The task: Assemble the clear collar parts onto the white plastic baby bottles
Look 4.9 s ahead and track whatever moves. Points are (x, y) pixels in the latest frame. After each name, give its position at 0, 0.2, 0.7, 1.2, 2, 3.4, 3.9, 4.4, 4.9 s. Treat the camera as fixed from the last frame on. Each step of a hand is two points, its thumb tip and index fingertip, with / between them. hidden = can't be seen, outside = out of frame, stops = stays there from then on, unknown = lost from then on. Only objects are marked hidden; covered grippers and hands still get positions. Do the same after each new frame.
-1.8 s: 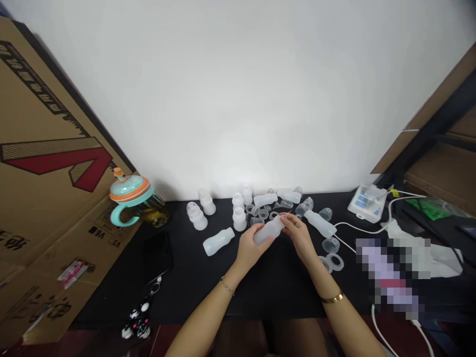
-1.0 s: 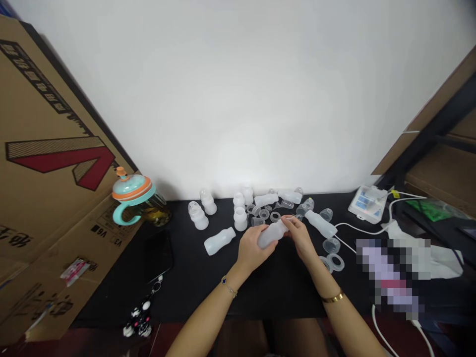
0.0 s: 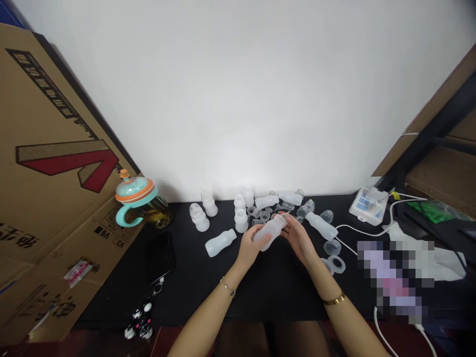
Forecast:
right hand: (287, 217)/(279, 214) (285, 219)/(279, 216) (284, 219)/(279, 217) (284, 219)/(281, 221) (283, 219)/(281, 221) (280, 220)/(280, 224) (279, 219)/(280, 225) (279, 219)/(279, 226) (286, 217)/(279, 216)

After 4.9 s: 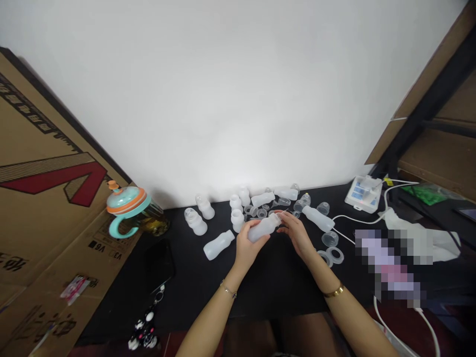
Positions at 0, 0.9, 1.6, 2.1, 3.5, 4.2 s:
right hand: (281, 214)/(275, 213) (281, 216)/(276, 213) (281, 216)/(278, 216) (281, 215)/(279, 218) stops

